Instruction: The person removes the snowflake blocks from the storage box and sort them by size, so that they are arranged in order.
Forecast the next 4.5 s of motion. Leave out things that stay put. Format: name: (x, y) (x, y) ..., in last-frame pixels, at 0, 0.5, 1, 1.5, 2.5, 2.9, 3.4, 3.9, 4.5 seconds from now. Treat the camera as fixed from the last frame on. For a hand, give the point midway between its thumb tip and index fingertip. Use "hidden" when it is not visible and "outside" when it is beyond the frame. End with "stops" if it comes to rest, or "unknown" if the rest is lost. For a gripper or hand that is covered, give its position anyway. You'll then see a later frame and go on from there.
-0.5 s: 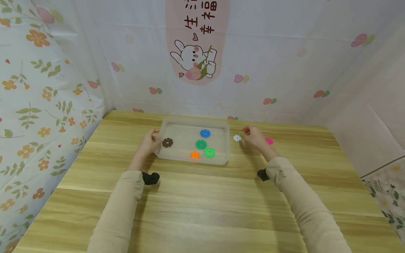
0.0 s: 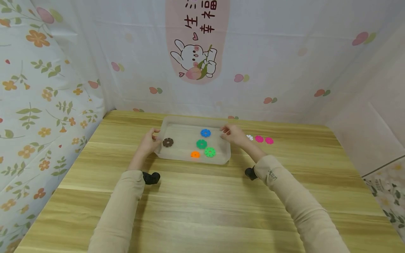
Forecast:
orange snowflake block: (196, 155) (196, 155) (194, 154) (195, 153) (205, 149) (214, 146) (224, 143) (239, 142) (259, 144)
right hand: (223, 133) (206, 143) (196, 153) (196, 156) (207, 149) (216, 145) (227, 141) (242, 139) (262, 141)

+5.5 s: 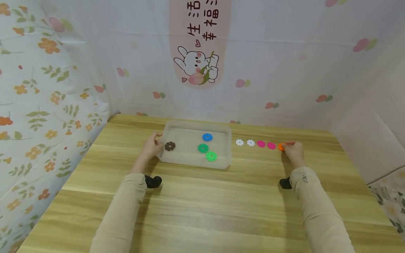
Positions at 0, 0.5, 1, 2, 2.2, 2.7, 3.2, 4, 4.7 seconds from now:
right hand: (287, 144) (286, 144) (288, 144) (249, 137) (242, 137) (229, 138) (219, 144) (214, 157) (213, 155)

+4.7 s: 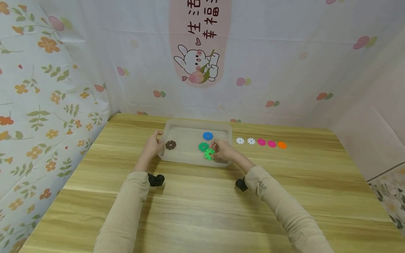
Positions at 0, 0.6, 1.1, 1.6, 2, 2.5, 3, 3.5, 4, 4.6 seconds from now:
light green snowflake block: (209, 154) (210, 153) (215, 150) (223, 144) (229, 143) (236, 141) (240, 144) (237, 149) stops
right hand: (213, 154) (214, 153) (218, 149) (225, 143) (231, 141) (239, 139) (243, 143) (242, 147) stops

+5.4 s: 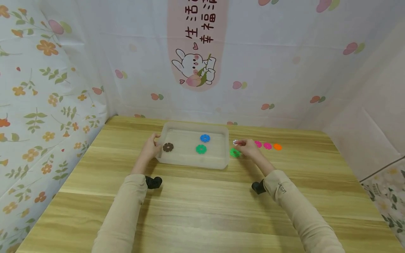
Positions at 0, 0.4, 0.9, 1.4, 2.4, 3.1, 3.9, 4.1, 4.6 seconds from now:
dark green snowflake block: (201, 149) (201, 149) (201, 149) (201, 149) (202, 148) (202, 147) (206, 144) (207, 143) (212, 142)
right hand: (237, 146) (233, 140) (222, 139) (210, 143) (205, 148) (206, 147) (209, 142) (210, 141) (214, 140)

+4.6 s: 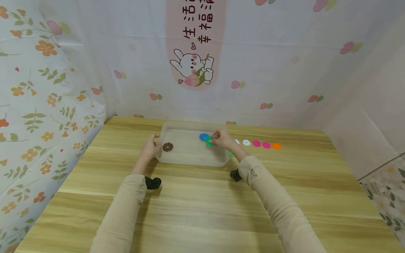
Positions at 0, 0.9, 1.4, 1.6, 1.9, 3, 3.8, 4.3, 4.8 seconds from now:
dark green snowflake block: (210, 141) (219, 139) (228, 137) (231, 137) (236, 140) (247, 152) stops
right hand: (213, 140) (222, 136) (231, 135) (234, 135) (240, 137) (251, 151) (250, 151) (250, 150) (251, 147)

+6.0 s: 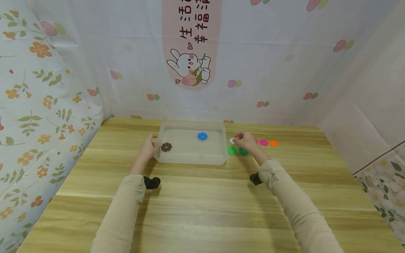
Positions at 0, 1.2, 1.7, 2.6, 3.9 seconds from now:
right hand: (236, 139) (218, 137) (212, 138) (208, 137) (205, 137)

